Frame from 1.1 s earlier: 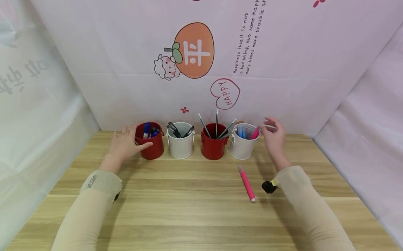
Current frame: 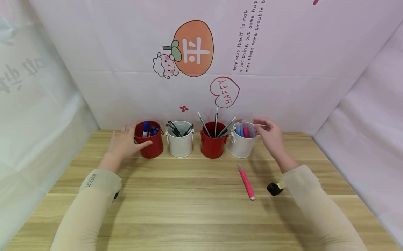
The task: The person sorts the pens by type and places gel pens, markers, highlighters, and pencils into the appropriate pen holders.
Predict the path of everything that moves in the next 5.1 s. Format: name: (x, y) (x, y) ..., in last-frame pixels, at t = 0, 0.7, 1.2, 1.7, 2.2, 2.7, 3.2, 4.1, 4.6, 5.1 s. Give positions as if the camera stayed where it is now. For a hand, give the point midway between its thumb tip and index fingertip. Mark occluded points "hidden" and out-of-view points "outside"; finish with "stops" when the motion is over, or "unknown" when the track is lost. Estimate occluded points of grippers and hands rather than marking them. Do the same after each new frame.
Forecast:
pink highlighter: (246, 182) (246, 182) (246, 182) (246, 182) (246, 182) (246, 182) (246, 182) (251, 175) (254, 165) hidden
right hand: (258, 123) (253, 132) (247, 148) (245, 158) (245, 165) (244, 170) (242, 171) (248, 163) (252, 151) unknown

